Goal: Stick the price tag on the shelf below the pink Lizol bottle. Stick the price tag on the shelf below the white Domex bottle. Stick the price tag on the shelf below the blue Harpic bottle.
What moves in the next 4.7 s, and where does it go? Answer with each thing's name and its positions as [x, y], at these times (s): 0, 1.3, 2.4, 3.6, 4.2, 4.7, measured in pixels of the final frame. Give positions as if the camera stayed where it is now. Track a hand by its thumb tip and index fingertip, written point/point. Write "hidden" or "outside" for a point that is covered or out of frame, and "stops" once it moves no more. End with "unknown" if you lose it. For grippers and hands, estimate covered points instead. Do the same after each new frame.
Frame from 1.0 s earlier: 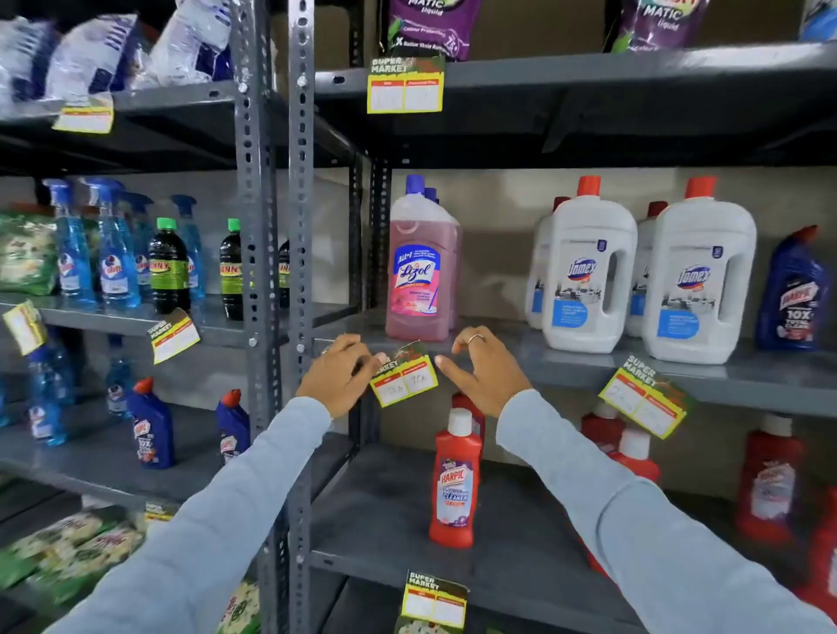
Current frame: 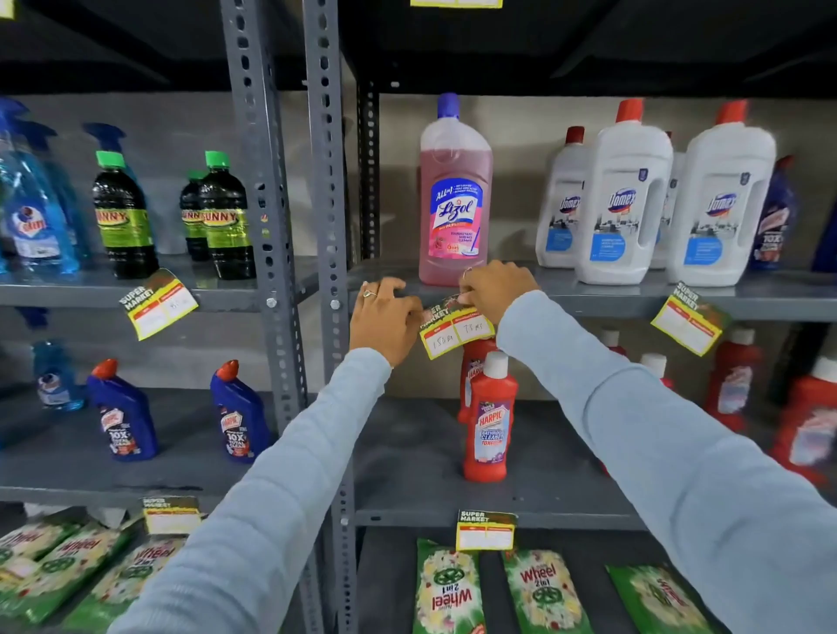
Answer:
yellow supermarket price tag: [455, 327] [450, 323] [484, 321] stops
yellow supermarket price tag: [689, 320] [689, 320] [691, 321] [667, 326] [660, 327] [607, 325]
left hand: [418, 310]/[414, 311] [431, 294]/[406, 301] [697, 292]/[687, 264] [688, 302]/[674, 308] [674, 304]/[665, 294] [830, 302]/[818, 270]
right hand: [463, 296]/[469, 293] [466, 296]/[492, 298] [740, 332]/[747, 325] [729, 302]/[737, 302] [742, 299]/[758, 292] outside

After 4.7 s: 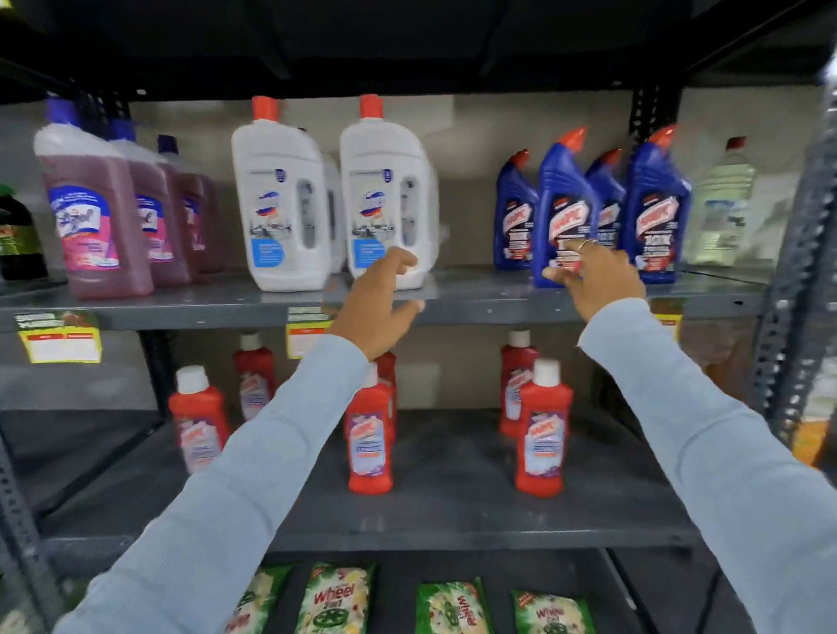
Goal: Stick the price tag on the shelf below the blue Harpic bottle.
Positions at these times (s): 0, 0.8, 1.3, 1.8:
yellow supermarket price tag: [668, 322] [647, 327] [643, 366] [641, 327]
left hand: [422, 304]/[416, 270] [648, 305]/[622, 304] [641, 346]/[620, 342] [642, 303]/[615, 309]
right hand: [548, 270]/[568, 248] [679, 308]/[687, 304] [688, 354]/[686, 336] [679, 303]/[691, 292]

